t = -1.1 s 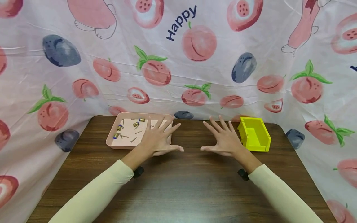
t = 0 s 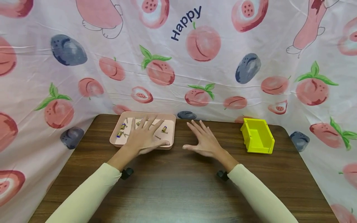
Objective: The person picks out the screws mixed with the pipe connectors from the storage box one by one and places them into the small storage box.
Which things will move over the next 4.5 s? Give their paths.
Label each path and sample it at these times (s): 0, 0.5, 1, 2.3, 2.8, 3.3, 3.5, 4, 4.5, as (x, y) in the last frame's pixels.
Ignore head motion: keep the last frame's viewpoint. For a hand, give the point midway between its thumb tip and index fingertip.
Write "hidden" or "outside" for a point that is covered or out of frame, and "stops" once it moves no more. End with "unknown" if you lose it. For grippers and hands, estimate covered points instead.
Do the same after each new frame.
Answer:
pink plastic tray: (143, 131) (143, 131) (143, 131) (143, 131) (144, 131) (147, 132) (148, 132) (153, 134) (158, 135)
left hand: (159, 130) (123, 116) (106, 119) (111, 125) (111, 125) (113, 128) (115, 128) (120, 128) (125, 130)
right hand: (179, 133) (180, 125) (178, 122) (167, 131) (168, 131) (171, 132) (173, 133) (178, 134) (183, 135)

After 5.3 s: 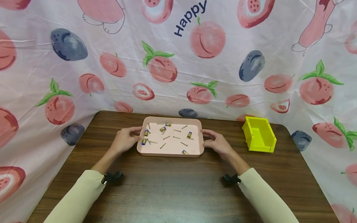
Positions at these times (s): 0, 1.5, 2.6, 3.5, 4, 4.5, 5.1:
pink plastic tray: (171, 137) (188, 145) (192, 155) (192, 161) stops
left hand: (136, 131) (152, 140) (153, 150) (151, 156) (153, 156) (155, 148) (155, 146)
right hand: (195, 137) (212, 145) (216, 155) (218, 162) (218, 163) (218, 159) (218, 154)

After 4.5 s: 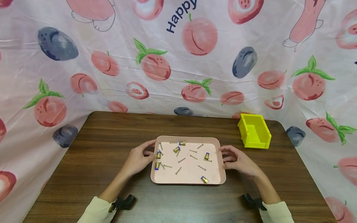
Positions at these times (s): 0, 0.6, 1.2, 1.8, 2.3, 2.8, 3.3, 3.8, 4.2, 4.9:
small yellow storage bin: (255, 131) (255, 131) (255, 131) (255, 131) (255, 131) (255, 131) (254, 131) (253, 135) (252, 138) (247, 145)
right hand: (214, 157) (213, 152) (232, 139) (259, 137) (262, 136) (260, 137) (260, 139) (260, 142) (258, 145) (255, 151)

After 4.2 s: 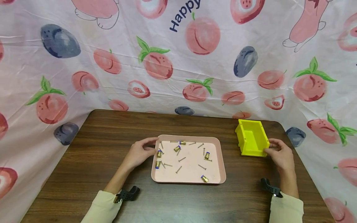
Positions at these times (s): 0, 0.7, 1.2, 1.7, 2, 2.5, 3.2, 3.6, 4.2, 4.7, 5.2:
pink plastic tray: (188, 159) (188, 159) (188, 159) (189, 159) (188, 155) (187, 152) stops
small yellow storage bin: (252, 138) (248, 145) (243, 149) (242, 150) stops
right hand: (259, 145) (255, 151) (250, 155) (248, 156) (248, 156) (246, 157) (246, 157) (247, 157) (246, 157) (247, 156) (251, 148)

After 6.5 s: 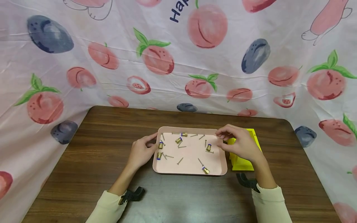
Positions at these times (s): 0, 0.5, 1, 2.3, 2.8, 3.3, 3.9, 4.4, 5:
right hand: (211, 140) (202, 138) (201, 141) (202, 150) (203, 147) (204, 150) (204, 152) (206, 153) (200, 151)

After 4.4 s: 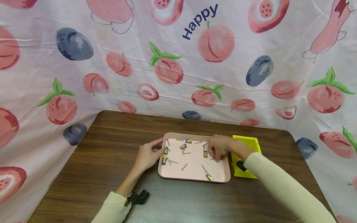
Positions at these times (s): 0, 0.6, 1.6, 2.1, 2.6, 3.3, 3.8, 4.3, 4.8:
metal screw: (213, 159) (209, 158) (207, 150) (209, 146) (216, 144) (230, 143) (239, 144) (244, 145) (244, 145)
right hand: (210, 159) (205, 157) (201, 145) (204, 143) (211, 143) (226, 144) (233, 145) (238, 145) (238, 145)

